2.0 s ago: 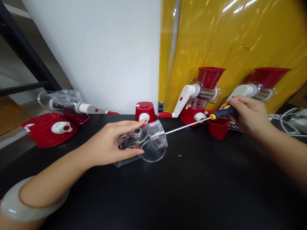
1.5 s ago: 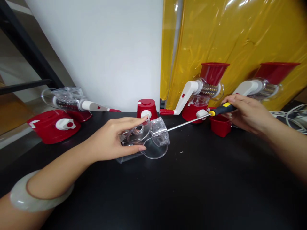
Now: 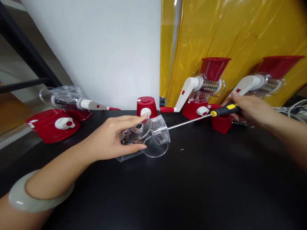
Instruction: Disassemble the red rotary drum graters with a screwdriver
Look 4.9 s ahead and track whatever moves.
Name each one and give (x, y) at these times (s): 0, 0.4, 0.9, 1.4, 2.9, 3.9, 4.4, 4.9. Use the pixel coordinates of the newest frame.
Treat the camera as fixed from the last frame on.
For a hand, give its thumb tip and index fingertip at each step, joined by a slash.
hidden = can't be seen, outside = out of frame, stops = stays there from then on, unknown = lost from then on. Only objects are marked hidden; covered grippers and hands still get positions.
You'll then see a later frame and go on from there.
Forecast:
black and yellow screwdriver: (213, 114) (213, 112) (219, 117) (216, 112) (215, 112) (219, 111) (217, 112) (217, 110)
right hand: (229, 91)/(223, 109) (237, 87)/(222, 101) (249, 81)/(231, 93) (226, 97)/(231, 94) (240, 85)/(225, 102) (250, 85)/(235, 93) (245, 86)/(234, 95) (244, 85)/(232, 95)

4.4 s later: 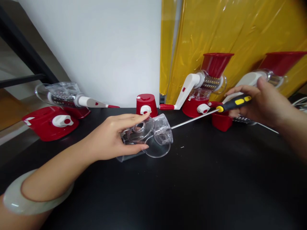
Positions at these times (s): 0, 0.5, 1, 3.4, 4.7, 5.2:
black and yellow screwdriver: (219, 109) (219, 107) (220, 107) (238, 123) hidden hidden
clear plastic grater housing: (145, 137) (145, 137) (145, 137) (171, 119) (95, 93) (89, 112)
left hand: (144, 145)/(152, 116) (143, 146)/(152, 115) (144, 146)/(153, 115) (146, 123)/(162, 111) (101, 91)/(85, 77) (108, 106)/(90, 102)
right hand: (249, 82)/(236, 93) (248, 82)/(235, 92) (252, 86)/(233, 95) (236, 110)/(232, 110) (189, 136)/(190, 128) (165, 135)/(167, 128)

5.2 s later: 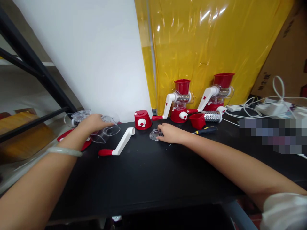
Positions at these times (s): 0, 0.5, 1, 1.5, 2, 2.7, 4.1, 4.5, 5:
black and yellow screwdriver: (197, 132) (197, 132) (197, 132) (197, 132) (197, 132) (197, 132) (166, 129) (167, 130) (175, 134)
small clear plastic mounting plate: (155, 135) (155, 131) (151, 133) (115, 129) (117, 137) hidden (116, 137) stops
white crank handle with red grip: (122, 143) (122, 143) (122, 143) (122, 143) (122, 143) (124, 142) (132, 131) (133, 131) (136, 132)
right hand: (157, 139)/(159, 133) (158, 131)/(160, 128) (154, 134)/(155, 129) (158, 144)/(154, 145) (163, 148)/(163, 149) (201, 136)/(197, 133) (177, 137)/(172, 132) (177, 138)/(172, 133) (178, 140)/(183, 143)

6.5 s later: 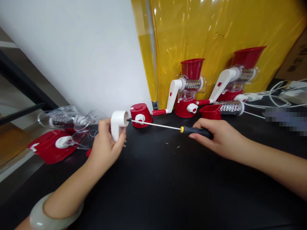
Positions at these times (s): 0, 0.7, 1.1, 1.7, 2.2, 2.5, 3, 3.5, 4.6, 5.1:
black and yellow screwdriver: (181, 129) (185, 129) (189, 119) (185, 118) (187, 119) (185, 118) (183, 119) (181, 124) (185, 116) (188, 115)
white crank handle with red grip: (116, 128) (120, 132) (119, 132) (113, 131) (120, 133) (117, 133) (116, 132) (115, 131) (118, 133) (120, 133)
left hand: (126, 131)/(116, 123) (130, 134)/(121, 127) (129, 134)/(118, 127) (126, 133)/(115, 126) (130, 135)/(119, 128) stops
right hand: (190, 136)/(197, 136) (194, 118)/(201, 135) (204, 114)/(210, 108) (206, 117)/(213, 109) (208, 106)/(207, 112) (204, 112)/(209, 106) (198, 120)/(202, 109) (195, 121)/(195, 119) (207, 106)/(205, 105) (208, 113)/(213, 99)

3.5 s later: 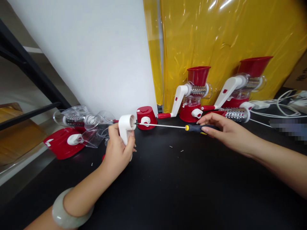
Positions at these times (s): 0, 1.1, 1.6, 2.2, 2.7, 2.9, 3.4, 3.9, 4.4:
black and yellow screwdriver: (186, 128) (190, 121) (193, 120) (193, 120) (192, 120) (191, 123) (190, 125) (192, 123) (191, 122)
right hand: (200, 126)/(200, 124) (212, 112)/(210, 111) (213, 118)/(218, 105) (219, 114)/(218, 107) (219, 116)/(219, 108) (217, 107)/(211, 116) (215, 110)/(208, 120) (220, 108)/(211, 113) (217, 113)/(211, 112)

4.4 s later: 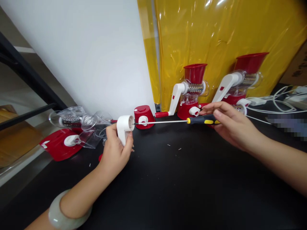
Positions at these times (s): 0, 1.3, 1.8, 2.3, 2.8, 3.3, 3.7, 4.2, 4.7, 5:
black and yellow screwdriver: (188, 121) (189, 118) (189, 117) (191, 116) (193, 115) (192, 116) stops
white crank handle with red grip: (122, 132) (123, 133) (124, 133) (128, 134) (130, 135) (132, 135) (131, 135) (128, 137) stops
left hand: (132, 135)/(122, 129) (133, 136)/(124, 129) (134, 136)/(124, 128) (135, 137)/(127, 129) (135, 137)/(129, 127) (137, 137)/(132, 128) (137, 138)/(133, 128) (137, 136)/(131, 132) stops
right hand: (213, 111)/(207, 110) (211, 112)/(214, 102) (207, 116)/(211, 108) (209, 115)/(218, 109) (211, 114)/(221, 109) stops

